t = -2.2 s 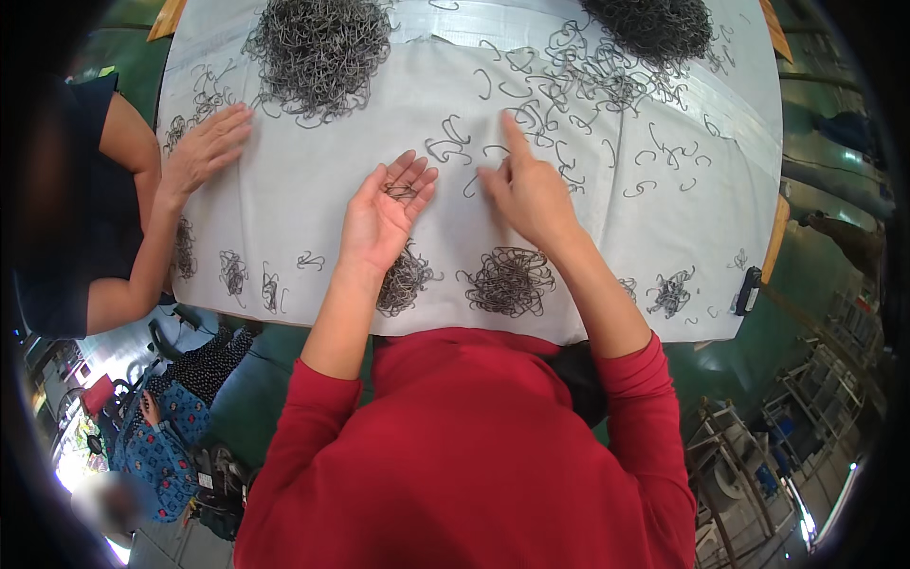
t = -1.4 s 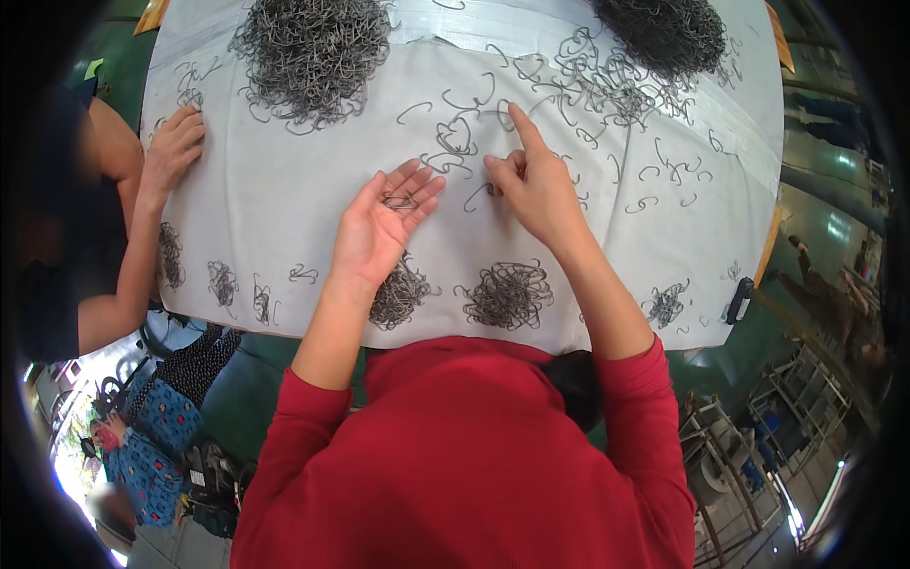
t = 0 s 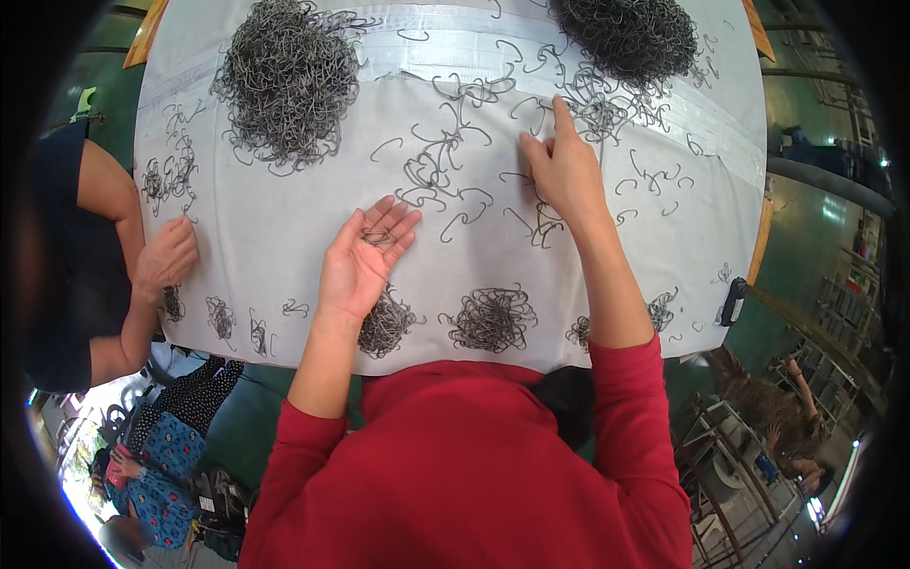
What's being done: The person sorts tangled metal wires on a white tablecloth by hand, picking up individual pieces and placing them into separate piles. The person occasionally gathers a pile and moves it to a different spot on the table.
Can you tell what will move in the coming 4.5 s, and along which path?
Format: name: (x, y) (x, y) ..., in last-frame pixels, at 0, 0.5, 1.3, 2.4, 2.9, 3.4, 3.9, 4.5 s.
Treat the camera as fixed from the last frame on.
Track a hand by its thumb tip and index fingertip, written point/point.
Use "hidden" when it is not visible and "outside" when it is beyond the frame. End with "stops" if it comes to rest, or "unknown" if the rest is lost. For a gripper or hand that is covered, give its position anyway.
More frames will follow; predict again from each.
small bunch of metal wire hooks: (375, 236) (375, 237) (374, 237) (448, 176) (472, 175) (436, 177) (455, 211) (462, 231)
right hand: (517, 142)/(544, 103) (513, 192)/(537, 146) (527, 125)/(551, 96) (569, 85)/(572, 87) (533, 140)/(542, 122) (549, 182)/(568, 155) (606, 271)/(625, 255) (593, 289)/(611, 272)

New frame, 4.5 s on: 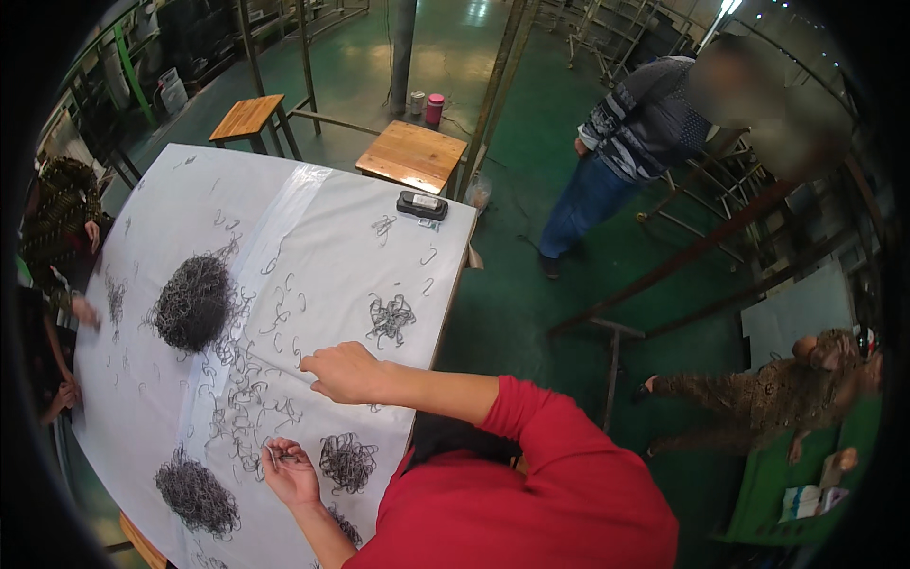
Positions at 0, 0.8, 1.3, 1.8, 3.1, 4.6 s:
small bunch of metal wire hooks: (282, 457) (270, 478) (265, 484) (267, 487) (277, 508) (296, 497)
left hand: (262, 448)/(268, 444) (253, 477)/(256, 461) (248, 483)/(253, 467) (251, 486)/(253, 470) (257, 507)/(260, 487) (274, 498)/(279, 477)
right hand: (318, 390)/(313, 371) (253, 373)/(242, 352) (243, 346)/(242, 342) (241, 359)/(237, 361) (299, 390)/(302, 389) (270, 477)/(267, 475)

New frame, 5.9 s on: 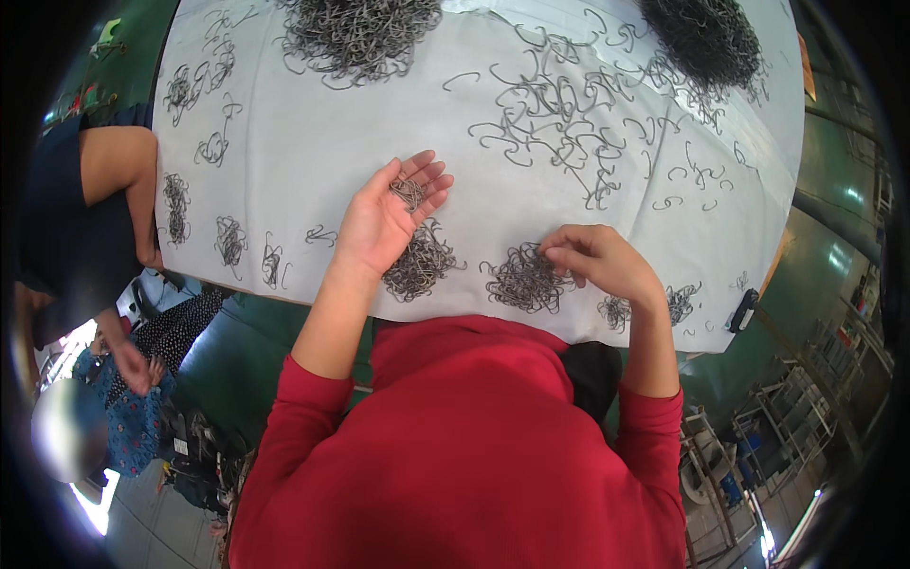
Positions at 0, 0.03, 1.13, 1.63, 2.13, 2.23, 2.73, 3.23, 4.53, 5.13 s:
small bunch of metal wire hooks: (407, 192) (409, 190) (418, 195) (412, 197) (421, 199) (422, 199) (427, 200) (492, 173) (457, 172) (463, 170)
left hand: (396, 160)/(428, 158) (398, 158)/(431, 155) (411, 162)/(441, 164) (406, 164)/(435, 169) (416, 163)/(444, 168) (418, 164)/(447, 168) (422, 166)/(454, 172) (489, 139)/(525, 147) (448, 143)/(477, 148) (453, 140)/(480, 144)
right hand: (554, 250)/(549, 253) (561, 250)/(556, 253) (572, 159)/(601, 123) (544, 99)/(567, 64) (612, 80)/(612, 74) (615, 81)/(617, 76) (584, 63)/(584, 60) (606, 103)/(606, 99) (637, 148)/(663, 123) (579, 170)/(606, 130)

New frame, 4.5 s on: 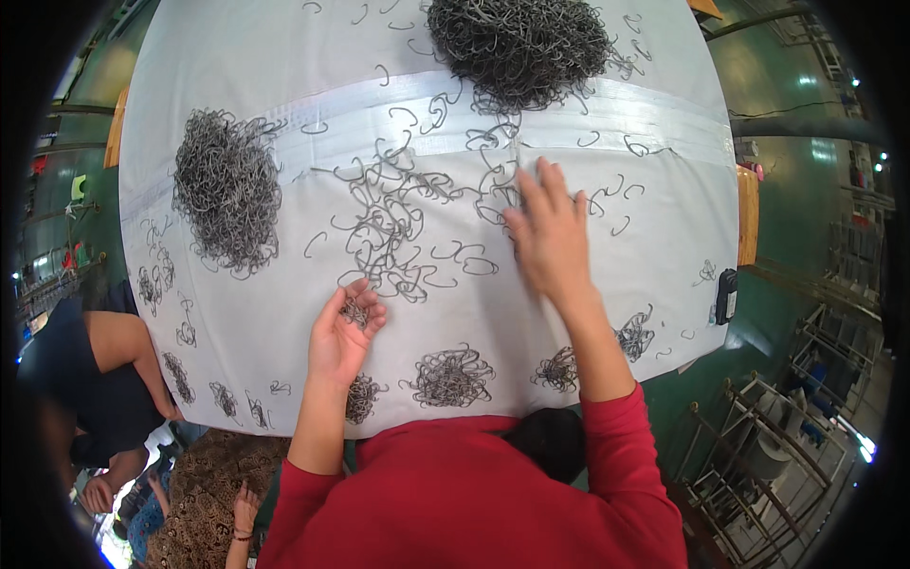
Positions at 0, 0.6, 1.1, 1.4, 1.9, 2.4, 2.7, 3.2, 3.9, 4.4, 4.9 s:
small bunch of metal wire hooks: (354, 312) (357, 309) (355, 307) (354, 309) (358, 305) (389, 275) (396, 259) (396, 242) (398, 258) (385, 292) (383, 298)
left hand: (337, 291)/(363, 283) (338, 289)/(364, 280) (339, 285)/(367, 275) (339, 289)/(366, 279) (340, 285)/(369, 274) (376, 258)/(399, 253) (383, 246)/(402, 238) (381, 229)/(404, 222) (386, 243)/(403, 239) (367, 273)/(397, 263) (363, 278)/(395, 270)
right hand: (509, 212)/(529, 170) (453, 268)/(461, 218) (455, 281)/(464, 227) (518, 274)/(531, 226) (533, 273)/(545, 226) (665, 159)/(678, 140) (580, 170)/(590, 135) (553, 136)/(570, 108) (508, 187)/(534, 159) (426, 216)/(449, 168) (389, 195)/(403, 142)

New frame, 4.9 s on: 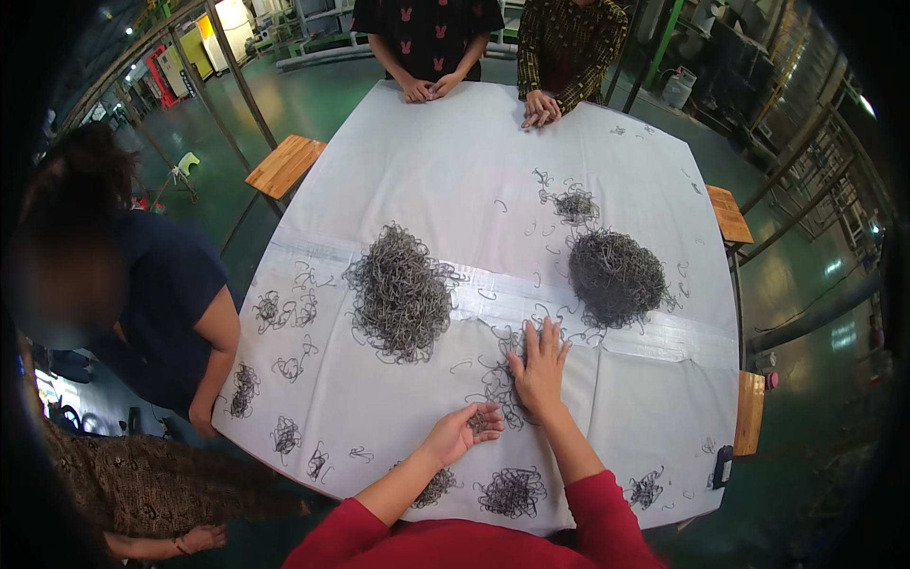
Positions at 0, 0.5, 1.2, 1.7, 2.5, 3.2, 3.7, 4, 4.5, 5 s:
small bunch of metal wire hooks: (479, 422) (478, 424) (495, 417) (492, 411) (418, 417) (416, 416) (406, 420) hidden hidden hidden
left hand: (472, 403)/(495, 406) (470, 403)/(495, 406) (490, 397)/(515, 402) (486, 390)/(505, 395) (412, 399)/(431, 402) (410, 400)/(429, 402) (400, 402)/(416, 408) (404, 441)/(401, 443) (420, 465)/(417, 451) (436, 444)/(438, 429)
right hand: (510, 356)/(531, 325) (581, 338)/(583, 326) (568, 320)/(572, 319) (576, 360)/(586, 341) (540, 361)/(541, 348) (584, 401)/(573, 379) (586, 391)/(577, 371) (591, 425)/(588, 413) (581, 436)/(579, 429) (577, 424)/(574, 416)

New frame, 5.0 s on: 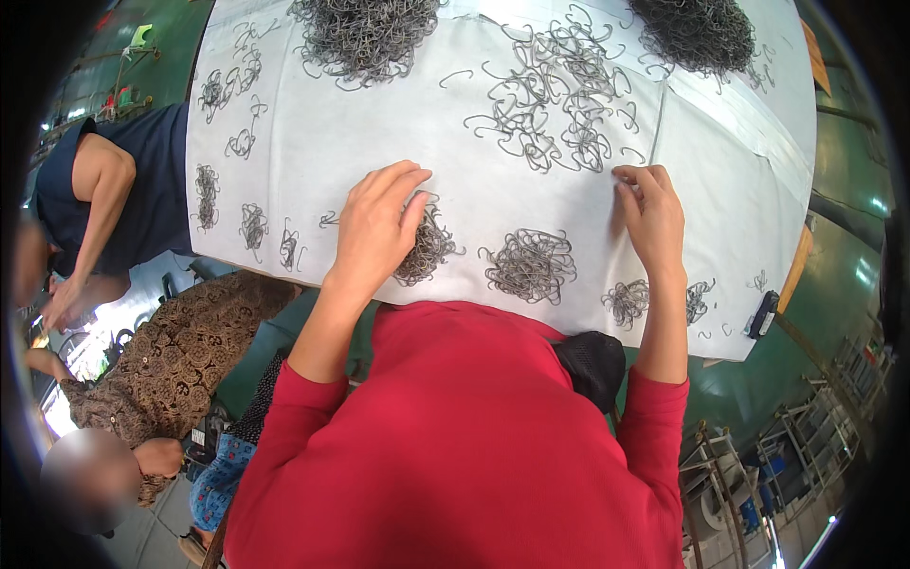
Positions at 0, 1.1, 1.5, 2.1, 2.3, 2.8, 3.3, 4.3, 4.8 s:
left hand: (421, 196)/(424, 175) (402, 191)/(405, 181) (383, 189)/(389, 175) (403, 170)/(411, 157) (406, 171)/(414, 158) (468, 140)/(480, 113) (563, 244)/(590, 231) (605, 123)/(623, 91) (565, 278)/(600, 251)
right hand: (624, 186)/(621, 173) (499, 172)/(510, 169) (456, 200)/(457, 195) (517, 142)/(519, 141) (533, 232)/(535, 231) (586, 191)/(585, 187) (648, 133)/(652, 122) (691, 147)/(690, 144) (690, 146)/(689, 141)

